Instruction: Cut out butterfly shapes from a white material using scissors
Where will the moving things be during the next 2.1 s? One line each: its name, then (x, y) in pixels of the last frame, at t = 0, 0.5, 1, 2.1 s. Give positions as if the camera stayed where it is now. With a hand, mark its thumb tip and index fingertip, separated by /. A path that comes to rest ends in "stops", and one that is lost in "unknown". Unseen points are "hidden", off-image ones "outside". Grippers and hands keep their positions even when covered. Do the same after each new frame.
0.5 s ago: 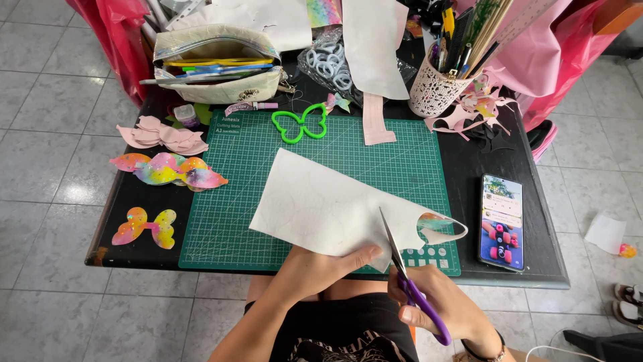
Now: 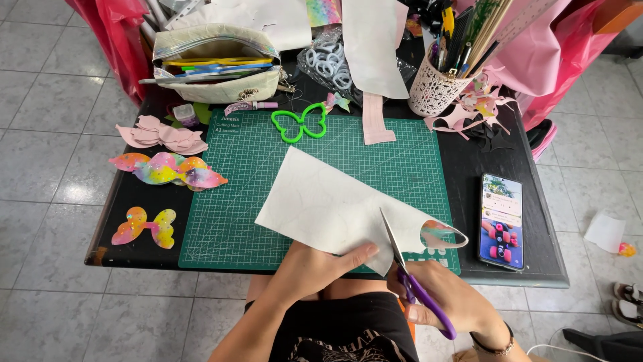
purple-handled scissors: (408, 277) (409, 275) (411, 273) (549, 247)
white sheet with cut-out end: (340, 206) (340, 206) (341, 207) (334, 220)
left hand: (371, 252)/(357, 218) (369, 254)/(354, 217) (370, 256)/(354, 216) (346, 237)/(339, 211)
right hand: (409, 314)/(405, 302) (408, 314)/(415, 299) (408, 312)/(426, 297) (525, 258)/(519, 250)

